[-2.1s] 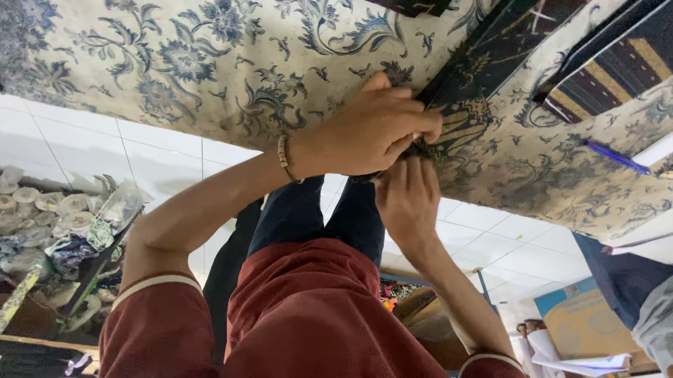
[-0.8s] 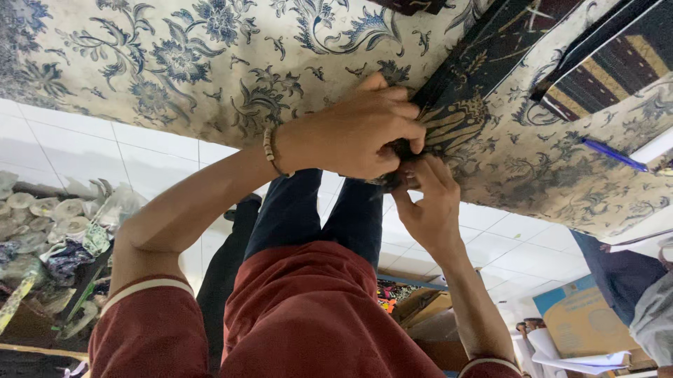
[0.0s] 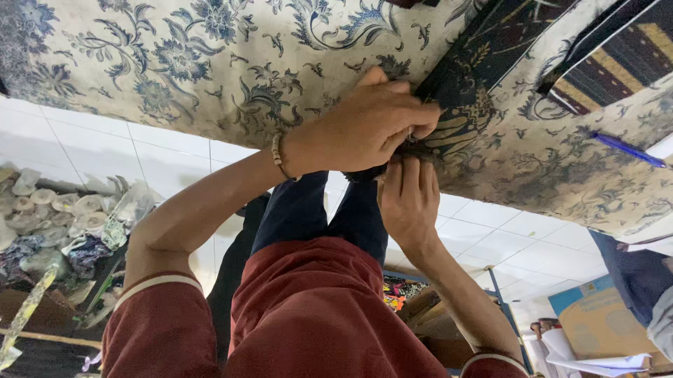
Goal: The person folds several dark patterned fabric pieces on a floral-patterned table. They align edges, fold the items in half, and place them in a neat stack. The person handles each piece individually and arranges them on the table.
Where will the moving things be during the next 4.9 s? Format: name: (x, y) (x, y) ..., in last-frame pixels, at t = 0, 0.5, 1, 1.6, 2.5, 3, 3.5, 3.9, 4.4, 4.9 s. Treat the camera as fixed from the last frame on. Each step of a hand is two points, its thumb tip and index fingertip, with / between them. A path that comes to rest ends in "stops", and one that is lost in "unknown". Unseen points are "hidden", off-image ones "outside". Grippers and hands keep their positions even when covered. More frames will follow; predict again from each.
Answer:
dark batik fabric strips with gold motif and white edging: (478, 71) (475, 73) (472, 68) (468, 75) (474, 72) (477, 67) (467, 78) (464, 78) (468, 56) (452, 48)
left hand: (411, 124)/(415, 139) (389, 153)/(403, 156) (423, 131)/(425, 113) (399, 140)/(405, 152) (391, 153)/(404, 153) (423, 138)/(418, 127) (402, 135)/(419, 145) (392, 168)/(400, 162) (411, 126)/(419, 107) (386, 140)/(412, 83)
right hand: (385, 169)/(396, 158) (414, 179)/(411, 168) (400, 193)/(415, 180) (396, 175)/(400, 167) (414, 182)/(416, 175) (378, 186)/(393, 174) (389, 177)/(393, 172) (408, 189)/(409, 180) (433, 144)/(475, 102) (410, 157)/(427, 118)

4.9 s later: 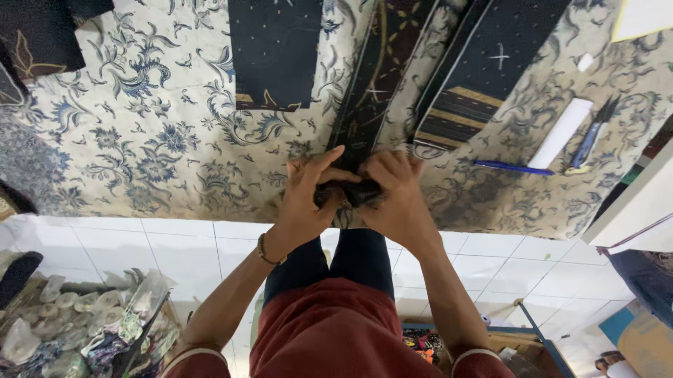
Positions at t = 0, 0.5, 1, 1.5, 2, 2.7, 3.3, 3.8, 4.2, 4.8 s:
dark batik fabric strips with gold motif and white edging: (366, 116) (374, 142) (432, 196) (658, 270) outside (653, 334) (467, 58) outside stops
small white tailor's chalk: (585, 63) (585, 63) (585, 63) (585, 63) (585, 63) (585, 63) (585, 63) (585, 63) (585, 63) outside
left hand: (337, 192)/(341, 146) (321, 169)/(319, 144) (432, 99)/(439, 23) (466, 176)/(503, 76) (533, 310)/(612, 245) (605, 337)/outside outside (355, 89)/(319, 56) (360, 94)/(320, 78) (338, 137)/(305, 119)
right hand: (359, 201)/(362, 170) (348, 246)/(344, 216) (376, 299)/(372, 296) (385, 265)/(378, 252) (425, 248)/(572, 159) (427, 197)/(448, 147) (409, 106)/(418, 95) (376, 163)/(374, 153) (482, 151)/(493, 141) outside

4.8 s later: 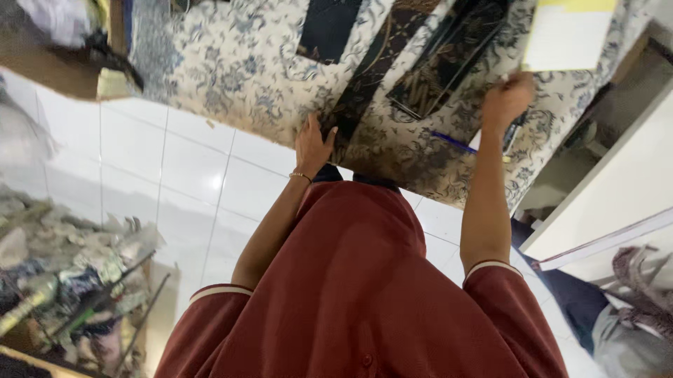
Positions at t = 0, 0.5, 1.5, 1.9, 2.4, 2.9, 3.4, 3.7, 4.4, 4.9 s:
dark batik fabric strips with brown patterned end: (370, 73) (370, 73) (370, 62) (376, 63) (330, 93) (291, 49) outside outside stops
small white tailor's chalk: (504, 79) (354, 99) (383, 117) (401, 149) (395, 150) (389, 150) (389, 150) (402, 151) (449, 100) (489, 58)
left hand: (336, 128)/(319, 112) (334, 134)/(339, 109) (341, 121)/(347, 98) (367, 82)/(376, 76) (328, 105)/(344, 68) outside outside (299, 2)/outside (283, 68)/(266, 53) (291, 62)/(271, 42)
right hand: (507, 81)/(511, 78) (361, 100)/(362, 100) (392, 124)/(391, 119) (402, 149)/(409, 146) (323, 123)/(345, 56) (270, 83)/(302, 71) (319, 82)/(333, 81) (394, 149)/(412, 149) (403, 144)/(412, 142) (484, 52)/(497, 39)

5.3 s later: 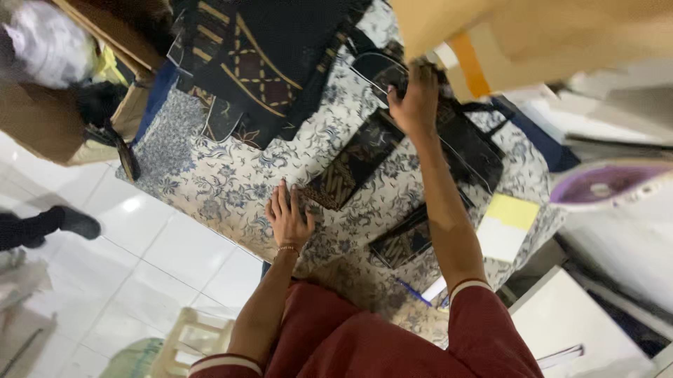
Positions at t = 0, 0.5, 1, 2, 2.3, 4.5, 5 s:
long black fabric pieces with rounded ends: (436, 121) (416, 106) (457, 130) outside (418, 309) (371, 245) (373, 251)
small white tailor's chalk: (439, 278) (419, 289) stops
left hand: (306, 209)/(292, 185) (305, 207)/(290, 184) (310, 208)/(295, 183) (397, 342)/(413, 286) (356, 330)/(359, 321) (333, 284)/(337, 273) (340, 271)/(349, 269)
right hand: (392, 88)/(411, 62) (379, 78)/(393, 56) (452, 126)/(464, 111) outside (475, 314)/(494, 324) unknown

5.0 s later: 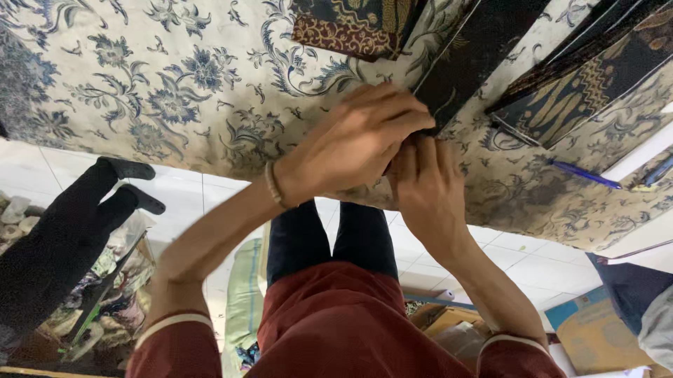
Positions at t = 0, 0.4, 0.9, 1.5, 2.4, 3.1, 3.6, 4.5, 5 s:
long black fabric pieces with rounded ends: (473, 58) (473, 67) (469, 65) (462, 80) (462, 86) (466, 82) (467, 87) (473, 69) (468, 74)
left hand: (398, 135)/(419, 124) (393, 140)/(417, 133) (417, 124)/(424, 98) (402, 130)/(409, 137) (401, 121)/(413, 128) (411, 145)/(416, 136) (403, 126)/(412, 131) (420, 138)/(416, 127) (401, 119)/(408, 127)
right hand: (400, 165)/(407, 148) (417, 163)/(416, 150) (465, 147)/(461, 142) (399, 166)/(402, 163) (395, 169)/(399, 157) (448, 165)/(443, 157) (401, 167)/(404, 151) (479, 156)/(470, 149) (392, 168)/(402, 159)

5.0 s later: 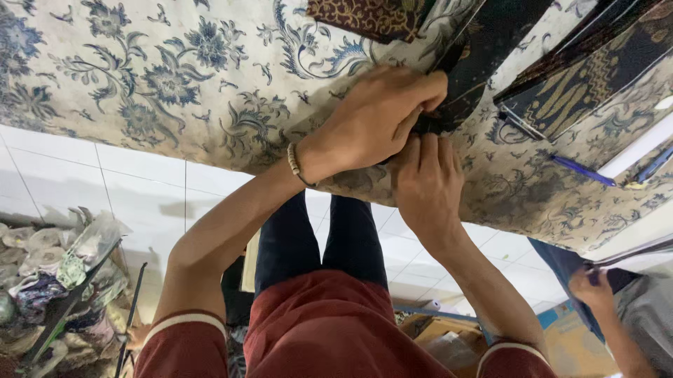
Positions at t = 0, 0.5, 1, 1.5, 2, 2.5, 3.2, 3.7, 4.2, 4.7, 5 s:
long black fabric pieces with rounded ends: (484, 55) (486, 53) (485, 57) (483, 49) (484, 50) (487, 42) (495, 32) (494, 34) (492, 36) stops
left hand: (415, 100)/(423, 107) (421, 128)/(429, 117) (437, 98)/(428, 90) (409, 114)/(425, 117) (435, 98)/(423, 93) (415, 107)/(424, 112) (432, 100)/(428, 87) (414, 105)/(424, 113) (420, 109)/(437, 94) (412, 104)/(429, 110) (409, 119)/(421, 124)
right hand: (400, 153)/(411, 143) (448, 150)/(448, 140) (398, 155)/(416, 133) (429, 145)/(434, 136) (428, 151)/(441, 139) (416, 145)/(420, 135) (422, 160)/(432, 147) (420, 145)/(417, 136) (467, 142)/(463, 129) (408, 148)/(414, 134) (424, 153)/(425, 142)

